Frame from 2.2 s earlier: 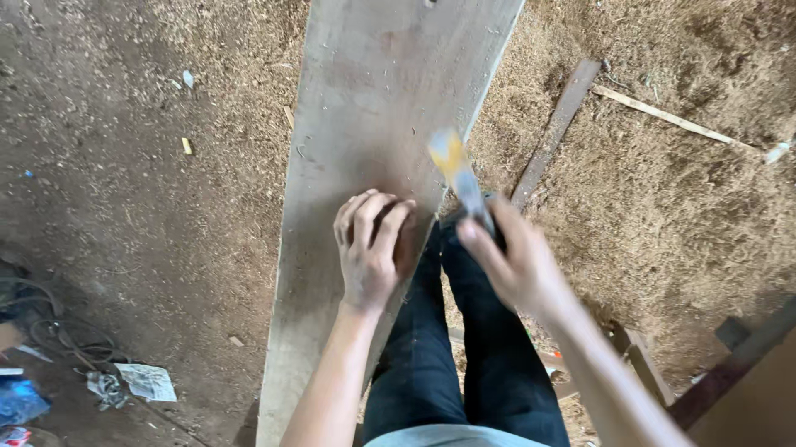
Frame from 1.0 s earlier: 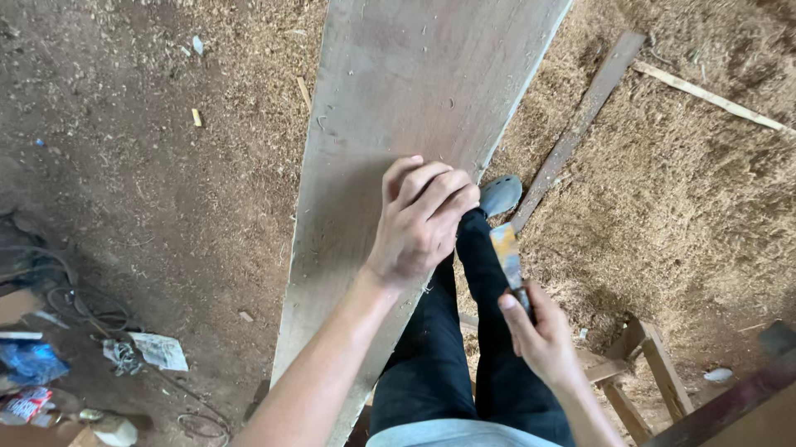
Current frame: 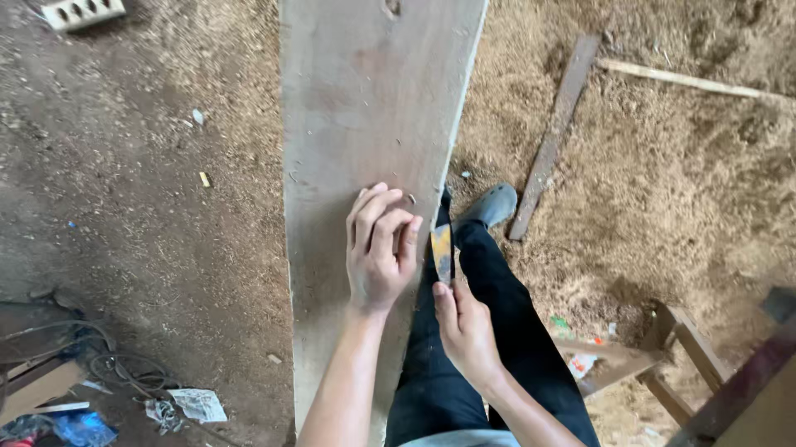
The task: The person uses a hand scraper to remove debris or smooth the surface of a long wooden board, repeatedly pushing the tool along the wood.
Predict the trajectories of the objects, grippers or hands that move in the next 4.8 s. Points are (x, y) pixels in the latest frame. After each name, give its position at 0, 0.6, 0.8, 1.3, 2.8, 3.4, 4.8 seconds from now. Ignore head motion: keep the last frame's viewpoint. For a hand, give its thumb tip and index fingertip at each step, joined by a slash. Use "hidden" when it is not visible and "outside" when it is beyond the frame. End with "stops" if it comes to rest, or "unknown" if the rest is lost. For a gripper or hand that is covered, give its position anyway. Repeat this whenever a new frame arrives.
rusty hand scraper with dark handle: (445, 278) (461, 283) (484, 268) (445, 264) (435, 293) (445, 301) (434, 268)
left hand: (420, 220)/(411, 214) (395, 210)/(399, 192) (415, 228)/(429, 217) (384, 212)/(392, 186) (379, 216)/(389, 188) (375, 211)/(387, 179) (379, 220)/(388, 192)
right hand: (438, 293)/(439, 310) (462, 293)/(470, 311) (481, 285)/(474, 310) (438, 277)/(437, 301) (430, 297)/(430, 291) (436, 294)/(436, 299) (429, 277)/(441, 287)

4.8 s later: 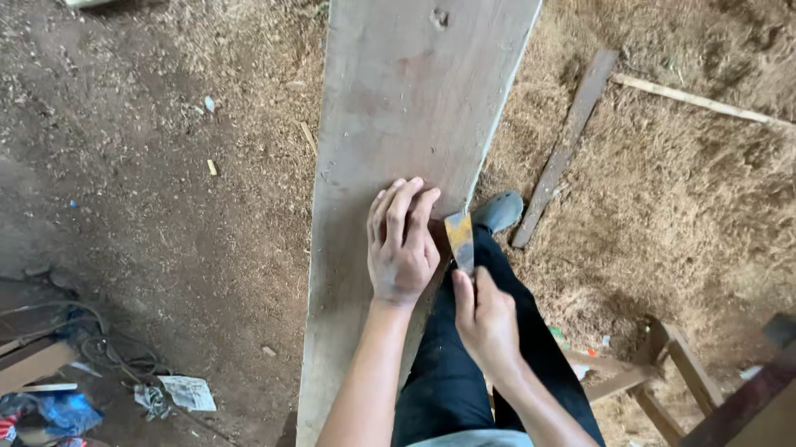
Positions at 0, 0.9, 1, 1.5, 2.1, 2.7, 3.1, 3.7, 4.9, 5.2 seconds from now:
rusty hand scraper with dark handle: (465, 266) (535, 227) (495, 248) (476, 256) (473, 271) (461, 273) (474, 285) (453, 268) (474, 270) (499, 284)
left hand: (421, 214)/(434, 187) (420, 211)/(435, 184) (420, 209)/(433, 181) (419, 211)/(431, 184) (419, 210)/(433, 180) (419, 210)/(433, 181) (418, 208)/(432, 179) (419, 208)/(425, 204) (422, 208)/(432, 194) (425, 212)/(432, 198)
right hand: (461, 274)/(470, 285) (531, 249)/(508, 285) (492, 263)/(484, 292) (467, 268)/(470, 288) (466, 262)/(470, 282) (456, 279)/(457, 293) (470, 306)/(453, 297) (453, 288)/(446, 298) (472, 286)/(464, 315) (516, 299)/(508, 290)

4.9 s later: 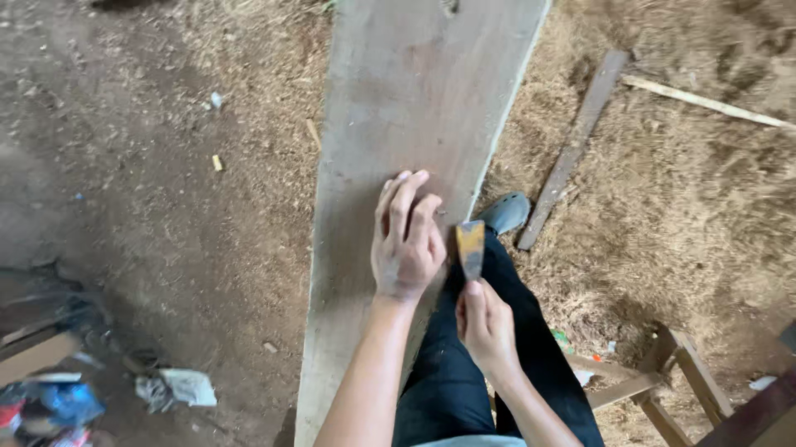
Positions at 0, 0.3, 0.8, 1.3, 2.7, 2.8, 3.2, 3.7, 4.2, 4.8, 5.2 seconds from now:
rusty hand scraper with dark handle: (473, 273) (497, 287) (556, 168) (492, 165) (515, 175) (539, 161) (503, 198) (547, 188) (523, 196) (555, 124) (548, 169)
right hand: (470, 289)/(462, 318) (514, 302)/(506, 293) (582, 179)/(592, 153) (487, 155)/(502, 154) (626, 61)/(599, 113) (644, 63)/(612, 105) (593, 82)/(561, 128) (635, 125)/(591, 161) (694, 85)/(626, 124) (693, 10)/(626, 74) (650, 123)/(582, 143)

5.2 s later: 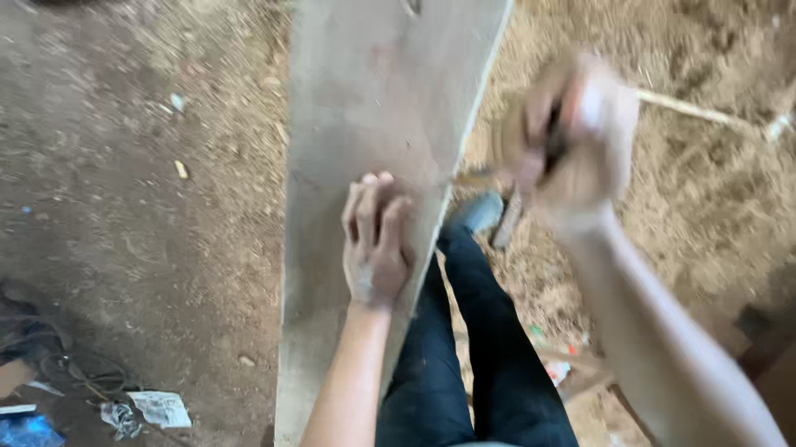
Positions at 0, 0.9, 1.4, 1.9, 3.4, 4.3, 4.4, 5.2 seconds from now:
rusty hand scraper with dark handle: (516, 168) (444, 286) (444, 272) (466, 249) (542, 138) (540, 97) (556, 63) (560, 94)
left hand: (398, 210)/(405, 194) (400, 209)/(407, 196) (410, 206)/(414, 190) (401, 210)/(412, 192) (413, 219)/(420, 197) (409, 216)/(420, 196) (408, 222)/(419, 202) (408, 213)/(420, 194)
right hand: (613, 120)/(549, 141) (414, 316)/(420, 315) (407, 342)/(426, 312) (454, 304)/(478, 263) (688, 7)/(626, 60) outside/(610, 27) outside/(633, 19) outside/(627, 27)

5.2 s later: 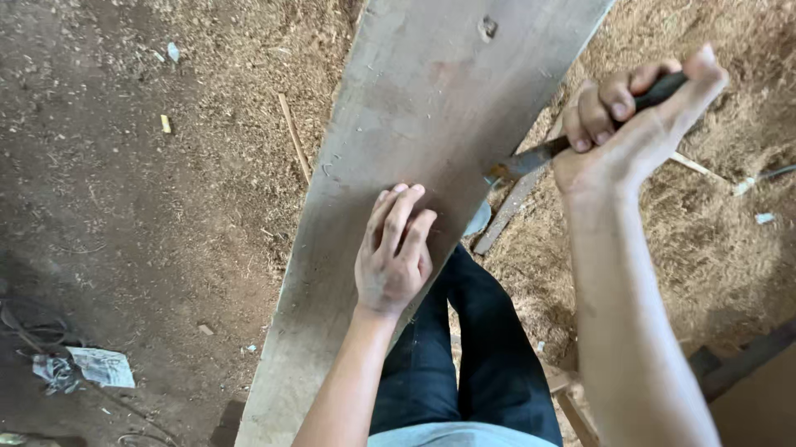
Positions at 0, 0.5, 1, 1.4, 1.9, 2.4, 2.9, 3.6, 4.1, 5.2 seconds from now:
rusty hand scraper with dark handle: (568, 140) (545, 147) (529, 163) (541, 182) (576, 195) (584, 237) (565, 167) (584, 174) (544, 183) (566, 211)
left hand: (413, 230)/(427, 214) (414, 225)/(428, 213) (414, 228)/(428, 214) (411, 227)/(425, 213) (480, 224)/(472, 197) (472, 228)/(481, 219) (443, 238)/(453, 223) (443, 218)/(450, 207) (438, 213)/(442, 202) (470, 226)/(474, 216)
right hand: (695, 49)/(636, 93) (680, 44)/(624, 91) (653, 72)/(601, 117) (644, 100)/(597, 139) (748, 145)/(658, 180) (653, 162)/(609, 203) (698, 99)/(621, 143) (708, 111)/(629, 152) (664, 117)/(609, 151) (652, 164)/(626, 187)

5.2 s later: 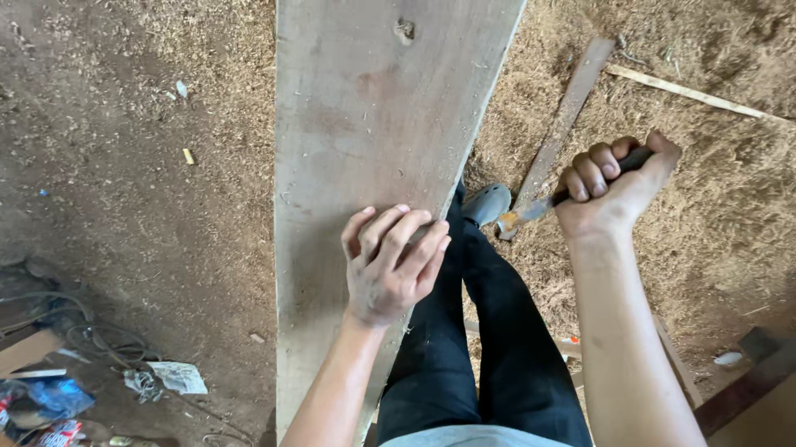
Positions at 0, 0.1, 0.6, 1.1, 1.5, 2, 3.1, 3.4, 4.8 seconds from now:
rusty hand scraper with dark handle: (562, 195) (565, 195) (576, 230) (434, 286) (454, 290) (489, 292) (452, 280) (450, 290) (493, 235)
left hand: (443, 234)/(444, 225) (439, 232)/(442, 225) (454, 258)/(454, 243) (411, 229)/(412, 222) (410, 225)/(408, 211) (406, 214)/(409, 202) (408, 214)/(412, 201) (409, 209)/(413, 198) (408, 202)/(412, 189)
right hand: (660, 128)/(629, 160) (666, 126)/(630, 161) (598, 276)/(545, 262) (406, 370)/(419, 367) (435, 409)/(458, 387) (500, 358)/(486, 268) (452, 303)/(443, 313) (436, 297)/(438, 290) (474, 251)/(461, 259)

